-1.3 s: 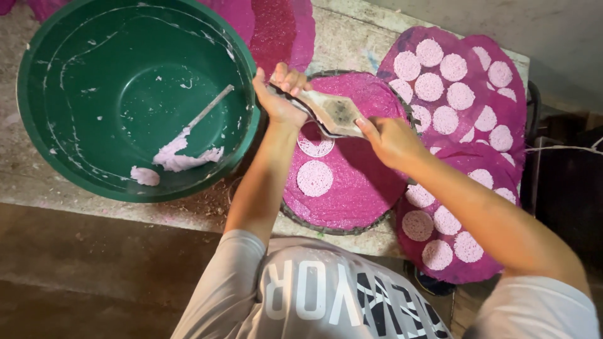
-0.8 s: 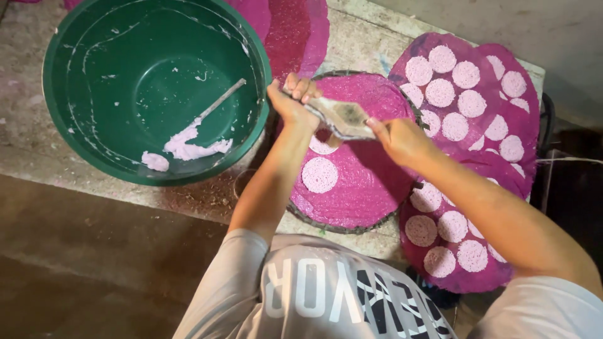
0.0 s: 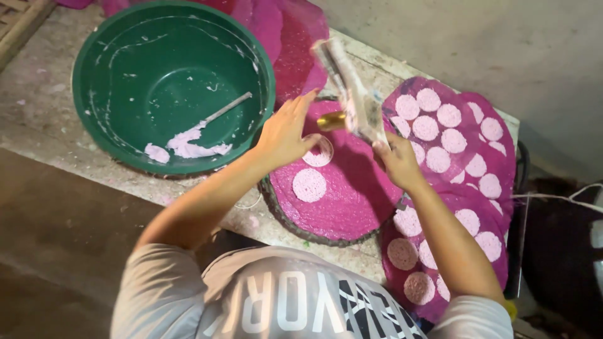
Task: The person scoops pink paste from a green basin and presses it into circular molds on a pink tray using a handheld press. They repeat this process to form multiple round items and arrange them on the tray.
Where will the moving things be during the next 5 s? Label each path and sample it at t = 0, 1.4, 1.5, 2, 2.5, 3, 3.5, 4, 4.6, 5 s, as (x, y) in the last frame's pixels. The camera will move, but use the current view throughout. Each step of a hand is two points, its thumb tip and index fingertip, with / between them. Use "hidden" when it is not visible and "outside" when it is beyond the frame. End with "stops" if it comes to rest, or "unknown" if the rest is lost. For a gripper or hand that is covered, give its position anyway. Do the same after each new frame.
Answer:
wooden hand press with brass nozzle: (358, 105) outside outside outside outside (30, 122) (11, 115) outside outside outside
wooden spatula stick: (219, 114) (219, 114) (207, 142) (219, 183) (190, 198) (182, 132) (155, 134) (149, 138) (134, 96) (156, 120)
white ring mold: (318, 151) (292, 167) stops
left hand: (316, 138)/(312, 93) outside outside/(2, 117) (19, 141)/outside outside (47, 141)/(17, 83) (38, 132)/(24, 93) (3, 120)/outside (4, 93)/outside (23, 87)/outside
right hand: (376, 140)/(373, 151) (82, 79)/(55, 49) (146, 119)/(130, 102) (156, 197)/(163, 175) (115, 198)/(112, 190) (96, 145)/(95, 137) (81, 149)/(54, 131) (56, 157)/(40, 137) (48, 122)/(28, 90) (102, 148)/(93, 116)

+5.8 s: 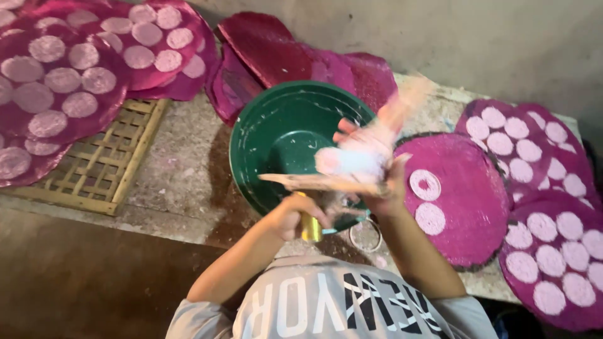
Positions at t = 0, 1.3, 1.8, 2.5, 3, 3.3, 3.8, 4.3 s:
wooden hand press with brass nozzle: (344, 174) (491, 163) (460, 154) (463, 147) (548, 166) (571, 179) (584, 189) (601, 204)
white ring mold: (425, 185) (425, 185) (425, 185) (425, 185) (425, 171) (423, 169) (421, 167) (429, 134)
left hand: (316, 218)/(340, 196) (440, 104)/(461, 102) (410, 111)/(419, 114) (418, 144)/(421, 143) (427, 170)/(436, 163) (426, 178)/(438, 159) (437, 180)/(421, 139) (397, 121)/(375, 105)
right hand: (412, 164)/(358, 132) (529, 170)/(493, 202) (489, 160)/(483, 192) (492, 163)/(473, 178) (573, 197)/(513, 186) (595, 215)/(530, 197) outside/(544, 201) outside/(557, 216)

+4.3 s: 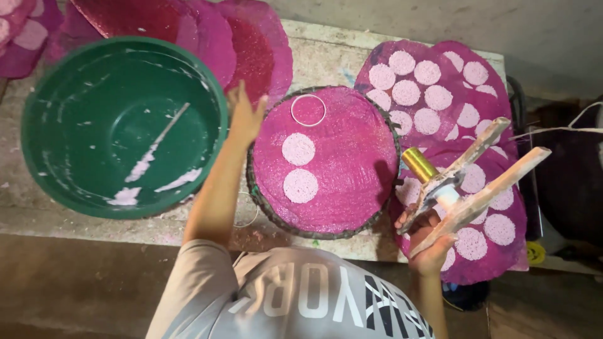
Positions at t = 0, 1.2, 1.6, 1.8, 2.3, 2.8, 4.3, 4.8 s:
wooden hand press with brass nozzle: (452, 195) (397, 176) (318, 163) (303, 156) (304, 152) (290, 155) (427, 176) (320, 254)
white ring mold: (308, 110) (298, 165) (288, 172) (288, 172) (288, 172) (288, 172) (300, 143) (294, 131)
left hand: (266, 98)/(238, 80) (304, 183)/(301, 161) (240, 110)/(262, 117) (223, 111)/(241, 120) (239, 117)/(248, 125) (227, 115)/(237, 124) (298, 167)/(291, 116) (317, 266)/(336, 255)
right hand: (459, 242)/(418, 206) (415, 212)/(376, 200) (356, 163)/(352, 198) (333, 160)/(341, 186) (325, 158)/(343, 176) (315, 162)/(326, 178) (433, 215)/(398, 200) (346, 273)/(354, 228)

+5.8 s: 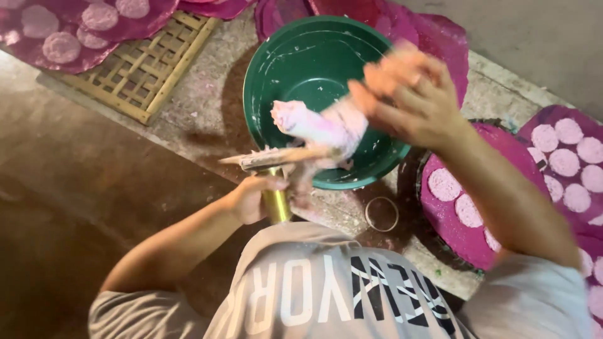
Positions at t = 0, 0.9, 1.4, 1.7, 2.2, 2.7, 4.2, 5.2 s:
wooden hand press with brass nozzle: (306, 146) (236, 106) (234, 104) (235, 102) (236, 98) (279, 118) (316, 136) (296, 83)
wooden spatula stick: (335, 141) (320, 183) (329, 184) (352, 173) (358, 167) (363, 148) (332, 143) (337, 127)
left hand: (278, 189)/(294, 179) (254, 116)/(243, 101) (253, 122)/(243, 99) (254, 119)/(252, 104) (254, 114)/(241, 93) (293, 128)/(289, 96) (329, 162)/(337, 125) (308, 97)/(299, 75)
right hand: (373, 102)/(364, 94) (338, 198)/(319, 178) (361, 191)/(336, 176) (371, 179)/(371, 177) (373, 174)/(375, 175) (390, 156)/(377, 155) (344, 166)/(344, 156) (348, 152)/(345, 129)

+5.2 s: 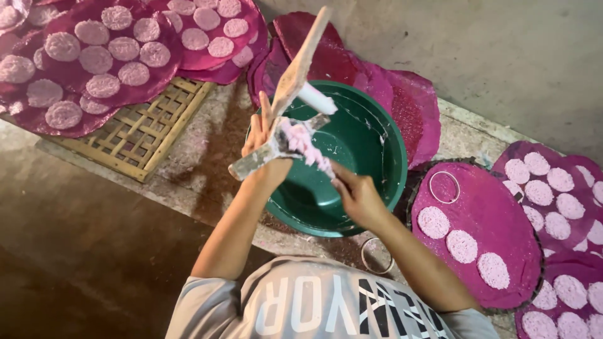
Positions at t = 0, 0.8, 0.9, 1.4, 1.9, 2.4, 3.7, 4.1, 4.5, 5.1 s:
wooden hand press with brass nozzle: (283, 127) (274, 125) (254, 118) (388, 205) (441, 266) (523, 236) (511, 236) (513, 227) (485, 211) (473, 211)
wooden spatula stick: (322, 162) (346, 143) (329, 167) (336, 173) (342, 180) stops
white ring mold: (444, 186) (444, 186) (444, 186) (444, 186) (444, 186) (444, 186) (448, 215) stops
left hand: (294, 138)/(284, 120) (269, 164)/(274, 138) (263, 154)/(266, 135) (347, 238)/(366, 228) (419, 275)/(427, 261) (489, 242)/(499, 226) (467, 210)/(454, 183) (472, 175)/(496, 164) (437, 162)/(445, 159) (426, 160)/(434, 163)
right hand: (335, 182)/(329, 163) (359, 155)/(351, 135) (354, 183)/(344, 170) (457, 192)/(442, 139) (488, 293)/(513, 263) (574, 300)/(508, 252) (540, 264)/(489, 255) (558, 257)/(504, 259) (529, 229)/(497, 254) (510, 227)/(500, 257)

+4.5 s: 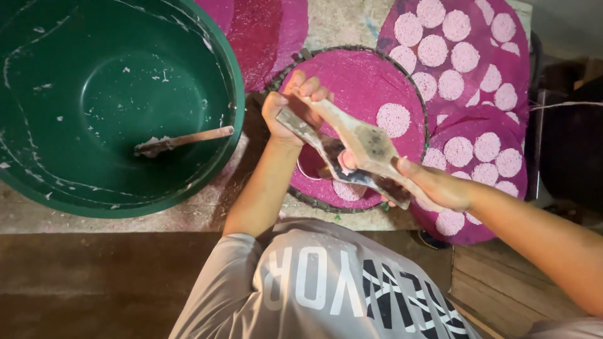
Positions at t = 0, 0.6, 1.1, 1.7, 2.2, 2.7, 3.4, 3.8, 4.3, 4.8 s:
wooden hand press with brass nozzle: (353, 151) (345, 148) (332, 143) (343, 140) (394, 153) (453, 164) (391, 147) (366, 115) (368, 107) (368, 119)
white ring mold: (315, 162) (315, 162) (315, 162) (315, 162) (316, 159) (331, 146) (348, 130) stops
left hand: (281, 97)/(292, 89) (278, 88)/(289, 90) (260, 75)/(276, 77) (276, 72)/(291, 76) (320, 163)/(320, 113) (326, 169)/(333, 122) (336, 71)/(384, 64) (292, 44)/(311, 60) (307, 42)/(317, 55) (313, 54)/(322, 65)
right hand: (404, 160)/(377, 188) (384, 160)/(380, 190) (365, 161)/(358, 185) (375, 154)/(371, 179) (434, 202)/(384, 166) (476, 215)/(434, 167) (423, 171)/(394, 183) (398, 130)/(396, 161) (395, 122)/(396, 131) (396, 128)/(399, 158)

